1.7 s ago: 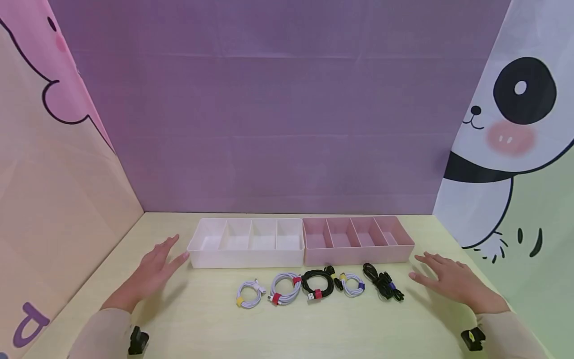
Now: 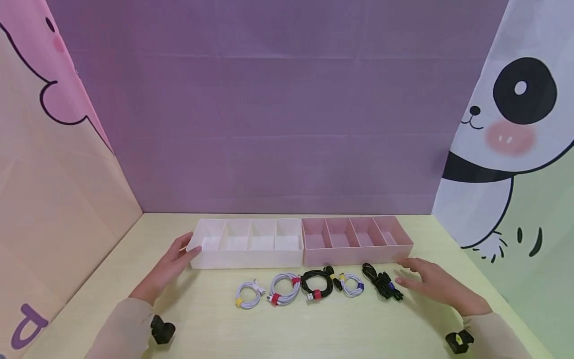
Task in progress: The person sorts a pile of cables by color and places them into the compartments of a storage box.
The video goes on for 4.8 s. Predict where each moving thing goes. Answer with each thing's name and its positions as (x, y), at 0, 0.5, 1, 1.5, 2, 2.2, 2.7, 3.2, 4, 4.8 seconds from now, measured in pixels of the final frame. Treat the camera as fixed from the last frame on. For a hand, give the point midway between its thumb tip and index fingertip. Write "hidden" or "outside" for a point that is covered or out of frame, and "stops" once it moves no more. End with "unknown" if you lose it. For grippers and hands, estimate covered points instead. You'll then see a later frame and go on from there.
small black cable bundle with blue tie: (391, 286) (391, 286) (391, 286) (391, 286) (391, 284) (391, 283) (390, 277) (391, 268) (394, 248) (394, 233)
right hand: (384, 268) (380, 273) (378, 276) (378, 278) (379, 284) (380, 282) (380, 277) (382, 268) (385, 251) (386, 236)

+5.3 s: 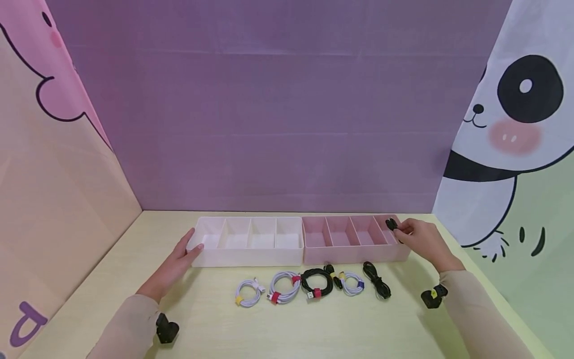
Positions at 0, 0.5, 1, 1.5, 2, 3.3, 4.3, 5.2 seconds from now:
right hand: (385, 230) (384, 228) (384, 228) (384, 225) (383, 228) (382, 245) (374, 260) (367, 272)

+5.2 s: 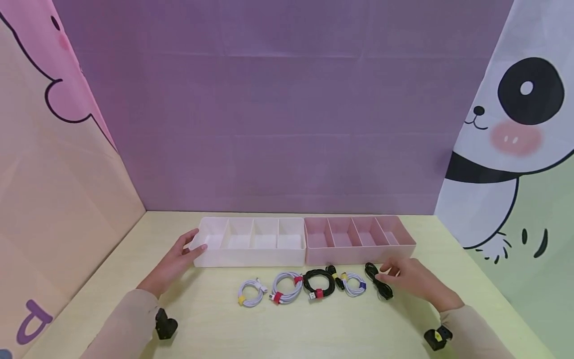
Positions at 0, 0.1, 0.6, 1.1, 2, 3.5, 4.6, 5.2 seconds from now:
plain black cable bundle: (378, 281) (378, 281) (378, 281) (379, 282) (378, 278) (379, 264) (378, 246) (375, 238)
right hand: (368, 273) (367, 274) (366, 279) (367, 281) (366, 277) (367, 264) (369, 248) (367, 239)

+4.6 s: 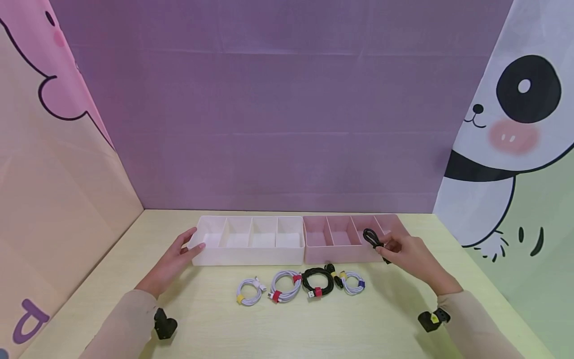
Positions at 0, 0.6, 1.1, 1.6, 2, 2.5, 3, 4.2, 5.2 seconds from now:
plain black cable bundle: (377, 244) (374, 236) (373, 231) (371, 226) (371, 225) (370, 224) (369, 225) (362, 238) (362, 238)
right hand: (368, 247) (366, 238) (365, 233) (362, 228) (362, 226) (360, 226) (360, 226) (361, 228) (356, 232)

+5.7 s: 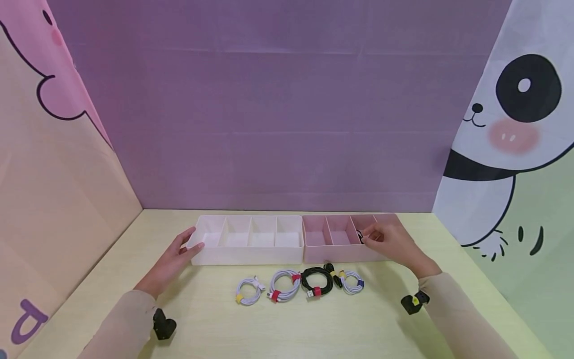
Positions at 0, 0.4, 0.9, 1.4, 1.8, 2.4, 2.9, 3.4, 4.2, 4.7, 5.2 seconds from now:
right hand: (354, 238) (351, 242) (345, 251) (339, 256) (333, 261) (324, 267) (322, 269) (322, 268) (323, 268) (323, 266) (323, 262)

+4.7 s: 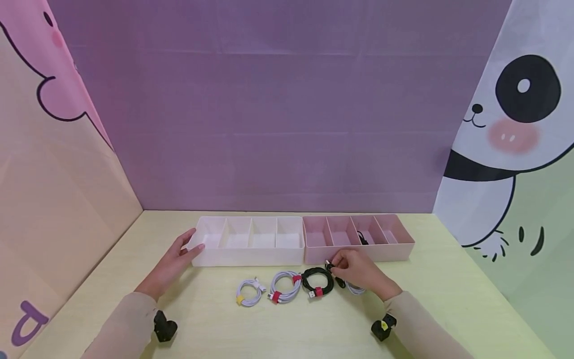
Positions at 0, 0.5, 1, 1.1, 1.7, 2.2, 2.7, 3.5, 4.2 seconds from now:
black USB cable with yellow tie: (335, 273) (335, 270) (335, 267) (335, 266) (336, 263) (337, 258) (339, 255) (342, 248) (343, 242)
right hand: (324, 267) (324, 263) (324, 262) (324, 261) (323, 257) (325, 253) (326, 249) (330, 242) (331, 237)

